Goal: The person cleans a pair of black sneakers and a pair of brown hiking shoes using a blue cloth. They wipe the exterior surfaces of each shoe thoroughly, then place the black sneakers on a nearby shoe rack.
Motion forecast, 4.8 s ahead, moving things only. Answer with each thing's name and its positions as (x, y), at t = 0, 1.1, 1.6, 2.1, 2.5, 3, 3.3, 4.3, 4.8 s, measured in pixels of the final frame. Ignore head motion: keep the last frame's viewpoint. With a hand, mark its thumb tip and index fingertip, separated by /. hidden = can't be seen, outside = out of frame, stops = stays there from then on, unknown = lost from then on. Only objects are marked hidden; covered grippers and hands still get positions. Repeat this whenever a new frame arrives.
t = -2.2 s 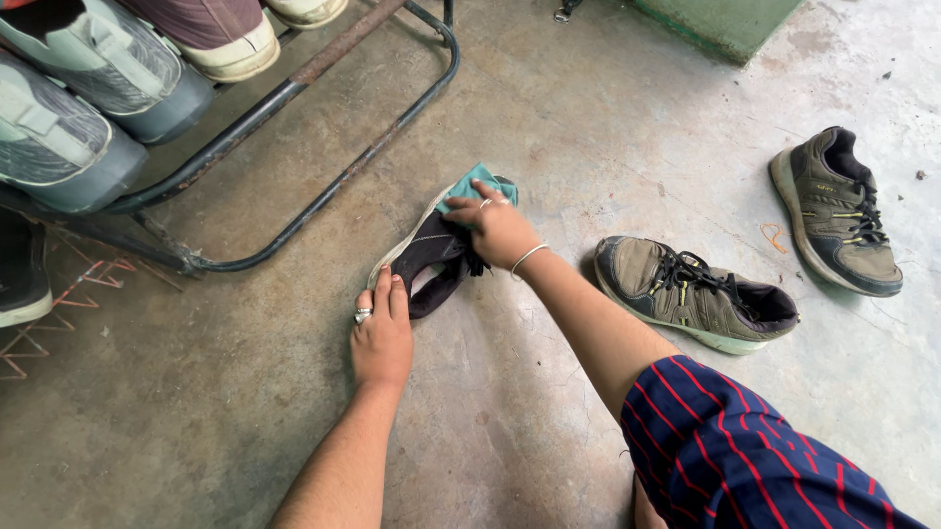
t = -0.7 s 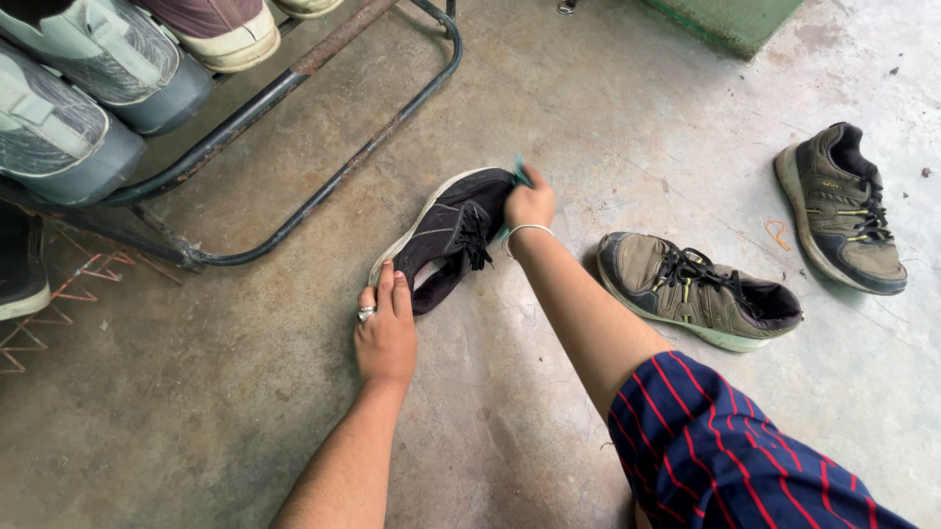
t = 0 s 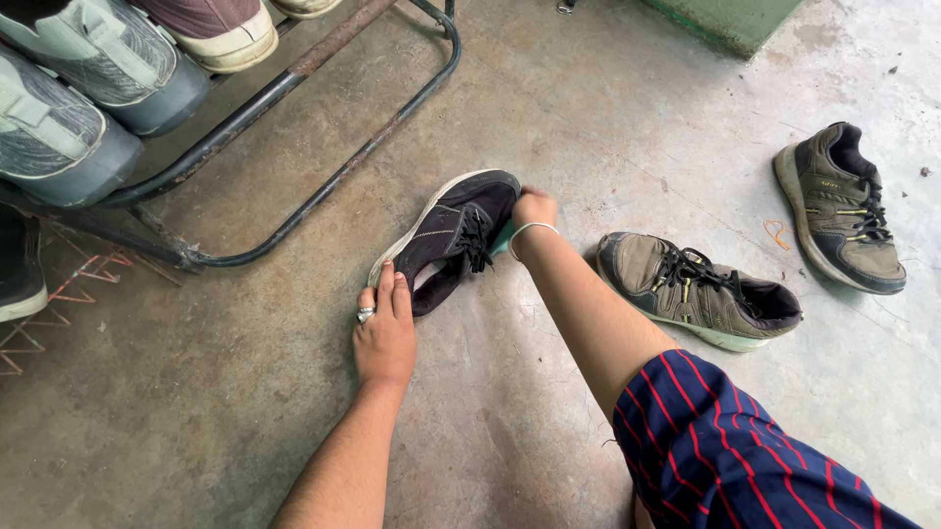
black sneaker with white sole: (445, 237) (440, 246) (442, 238) (443, 240) (444, 244) (442, 243) (441, 244) (436, 251) (434, 255)
blue-green cloth: (503, 241) (485, 174) (495, 171) (517, 177) (499, 171) (495, 173) (476, 175) (448, 198) (453, 197)
right hand: (523, 201)/(511, 186) (504, 219)/(473, 195) (509, 196)/(499, 173) (518, 205)/(513, 169) (503, 198)/(488, 172) (503, 201)/(483, 185) (490, 212)/(461, 195) (459, 228)/(437, 211) (451, 234)/(431, 220)

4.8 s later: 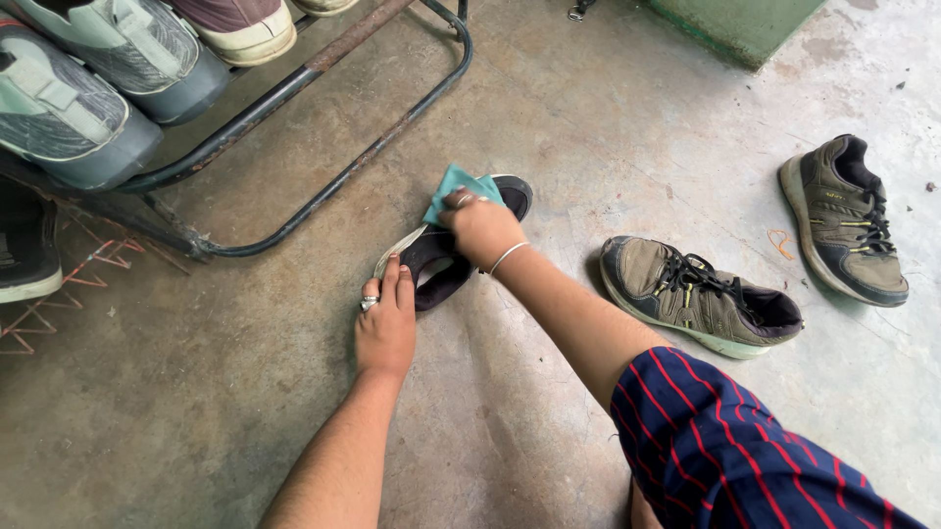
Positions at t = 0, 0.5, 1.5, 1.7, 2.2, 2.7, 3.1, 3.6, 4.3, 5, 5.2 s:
black sneaker with white sole: (440, 248) (436, 252) (469, 218) (473, 218) (447, 235) (443, 232) (450, 231) (450, 229) (446, 237) (450, 229) (451, 230)
blue-green cloth: (460, 191) (454, 208) (428, 218) (437, 216) (444, 210) (441, 202) (424, 217) (415, 218) (438, 203) (403, 228) (415, 216)
left hand: (398, 301)/(401, 269) (396, 299)/(397, 263) (405, 301)/(380, 254) stops
right hand: (458, 228)/(438, 214) (443, 244)/(435, 236) (416, 258)/(400, 245) (430, 254)/(425, 247) (435, 243)/(424, 229) (442, 234)/(424, 222) (437, 246)/(404, 240) (440, 238)/(409, 236) (448, 231)/(436, 233) (430, 241)/(396, 238) (424, 244)/(405, 236)

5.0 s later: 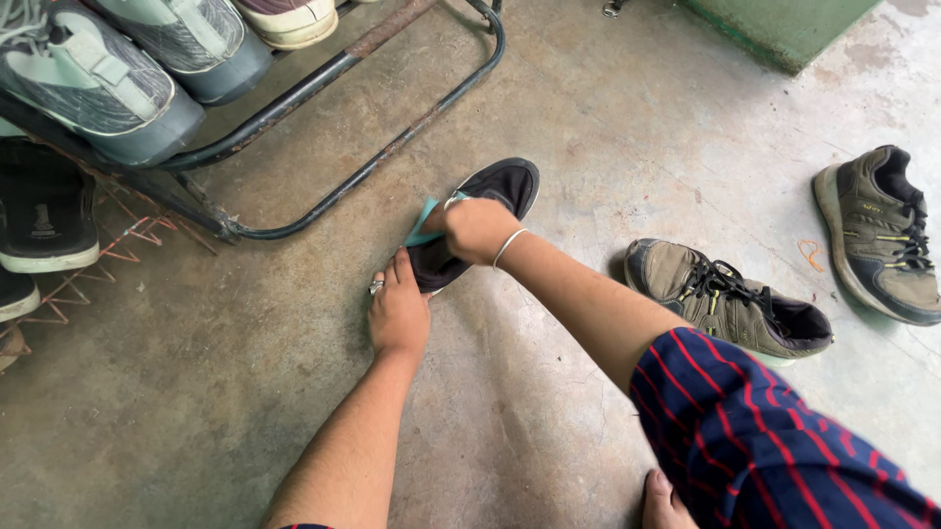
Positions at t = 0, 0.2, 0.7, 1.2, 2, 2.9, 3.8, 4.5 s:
black sneaker with white sole: (473, 225) (474, 225) (467, 229) (472, 230) (458, 209) (428, 173) (428, 180) (428, 185)
blue-green cloth: (428, 220) (441, 209) (455, 199) (463, 198) (506, 128) (401, 175) (416, 179) (425, 175)
left hand: (426, 293)/(398, 246) (427, 294)/(398, 247) (427, 294)/(399, 249) (428, 294)/(399, 248) (450, 262)/(400, 238) (376, 225)/(357, 208) (395, 229)/(360, 224) (395, 231)/(358, 225)
right hand: (454, 235)/(421, 230) (447, 238)/(429, 228) (463, 225)/(445, 218) (474, 220)/(456, 217) (526, 169)/(503, 136) (418, 213)/(386, 192) (436, 219)/(405, 196) (433, 223)/(403, 196)

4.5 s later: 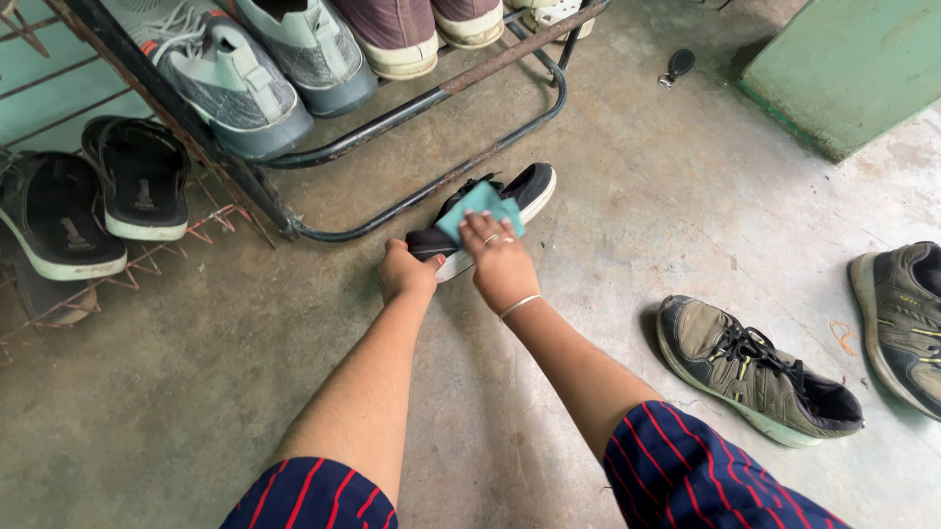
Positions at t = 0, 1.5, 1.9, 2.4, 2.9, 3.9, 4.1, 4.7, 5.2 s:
black sneaker with white sole: (479, 220) (486, 215) (477, 222) (478, 222) (486, 233) (591, 247) (596, 244) (617, 251) (615, 250)
blue-green cloth: (481, 212) (458, 226) (492, 208) (482, 211) (516, 223) (694, 258) (696, 253) (722, 245) (748, 274)
left hand: (441, 259)/(407, 249) (433, 262)/(408, 248) (441, 259)/(408, 246) (440, 260)/(408, 246) (446, 266)/(415, 246) (548, 277)/(517, 230) (557, 271)/(525, 225) (583, 254)/(554, 243) (576, 246)/(549, 252)
right hand: (481, 257)/(457, 228) (466, 262)/(441, 242) (492, 254)/(468, 226) (494, 259)/(465, 232) (514, 263)/(492, 240) (690, 283)/(702, 251) (693, 280)/(704, 249) (719, 269)/(728, 239) (756, 305)/(760, 273)

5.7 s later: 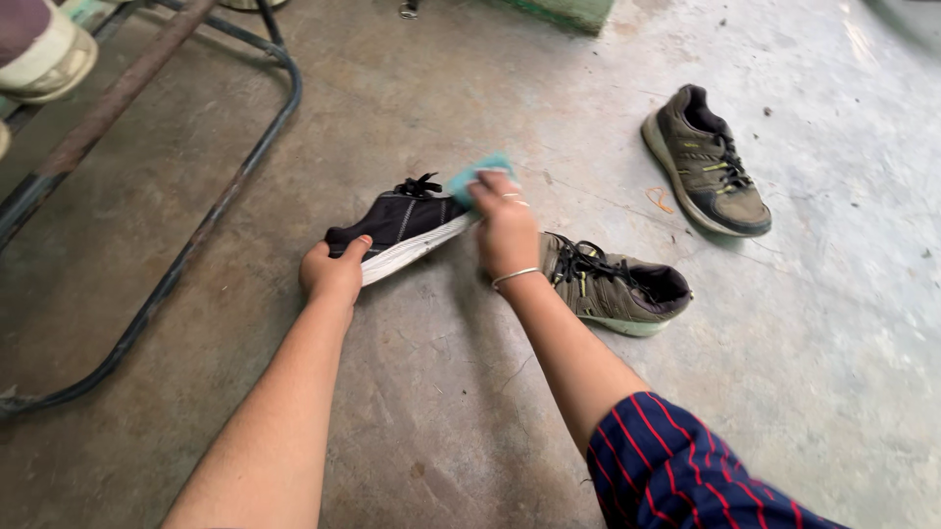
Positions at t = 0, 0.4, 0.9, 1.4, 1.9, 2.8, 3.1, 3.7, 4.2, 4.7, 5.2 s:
blue-green cloth: (479, 179) (450, 190) (459, 185) (453, 192) (454, 193) (457, 194) (453, 199) (453, 194) (453, 192) (459, 189) (462, 184)
right hand: (488, 215)/(464, 185) (459, 219)/(437, 199) (468, 215)/(442, 196) (463, 221)/(438, 204) (466, 220)/(440, 208) (456, 230)/(441, 211) (459, 232)/(442, 213) (457, 228)/(442, 209) (461, 225)/(441, 205) (472, 219)/(448, 199) (477, 218)/(453, 196)

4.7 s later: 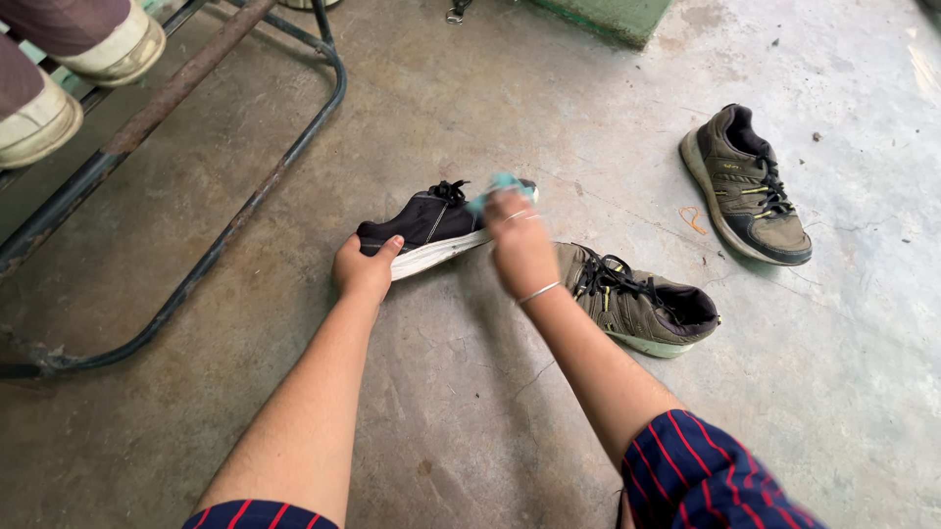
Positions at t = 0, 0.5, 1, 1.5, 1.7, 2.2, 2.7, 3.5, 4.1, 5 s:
blue-green cloth: (500, 194) (504, 189) (519, 190) (498, 192) (503, 188) (502, 191) (509, 190) (504, 185) (497, 194) (511, 194)

